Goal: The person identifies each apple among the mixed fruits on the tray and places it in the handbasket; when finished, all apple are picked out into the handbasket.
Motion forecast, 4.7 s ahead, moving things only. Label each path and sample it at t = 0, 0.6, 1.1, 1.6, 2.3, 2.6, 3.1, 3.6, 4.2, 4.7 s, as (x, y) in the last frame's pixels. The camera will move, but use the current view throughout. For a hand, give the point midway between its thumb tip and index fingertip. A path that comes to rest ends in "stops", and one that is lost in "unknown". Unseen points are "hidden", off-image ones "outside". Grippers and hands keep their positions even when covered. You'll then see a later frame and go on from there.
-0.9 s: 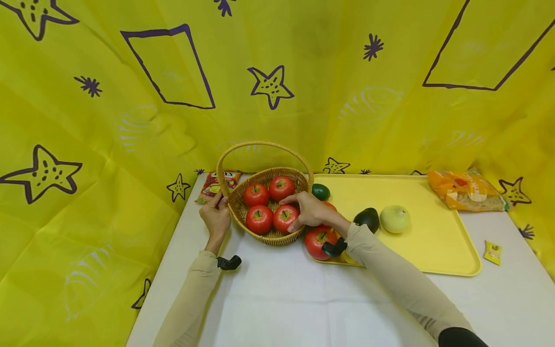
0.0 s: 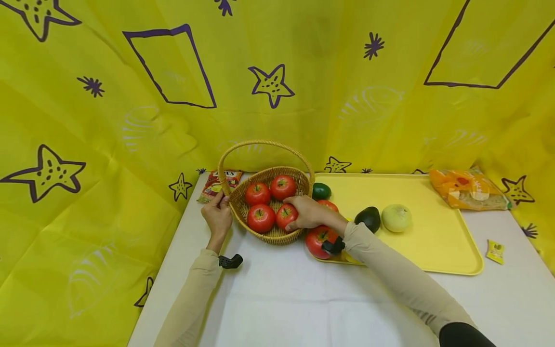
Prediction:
red apple: (328, 207) (328, 207) (328, 207) (328, 207) (324, 214) (325, 214) (331, 203) (324, 201) (300, 202) (276, 202)
right hand: (289, 215) (298, 212) (328, 200) (327, 205) (326, 211) (327, 212) (336, 201) (330, 198) (306, 199) (281, 199)

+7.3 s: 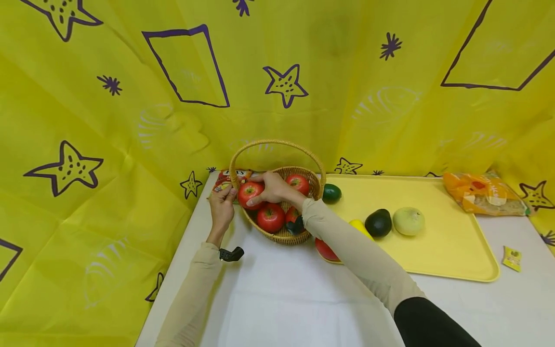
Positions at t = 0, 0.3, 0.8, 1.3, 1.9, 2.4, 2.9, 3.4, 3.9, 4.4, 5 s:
red apple: (326, 251) (326, 251) (326, 251) (326, 251) (326, 251) (326, 251) (336, 245) (337, 243) (339, 232) (328, 217) (305, 202)
right hand: (251, 191) (254, 191) (254, 191) (277, 200) (329, 223) (335, 241) (329, 246) (331, 244) (333, 231) (322, 213) (297, 199)

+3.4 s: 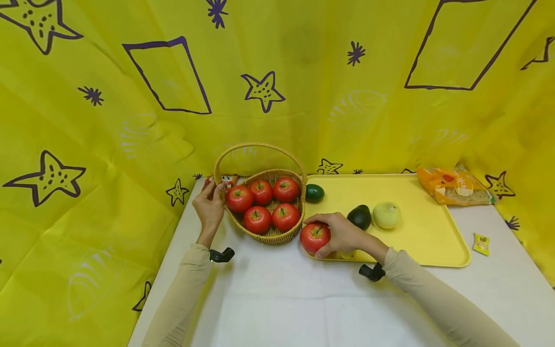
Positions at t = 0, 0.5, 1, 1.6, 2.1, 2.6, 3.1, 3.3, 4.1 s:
red apple: (316, 237) (315, 226) (303, 212) (282, 199) (271, 196) stops
right hand: (314, 241) (314, 227) (302, 211) (279, 198) (269, 196) stops

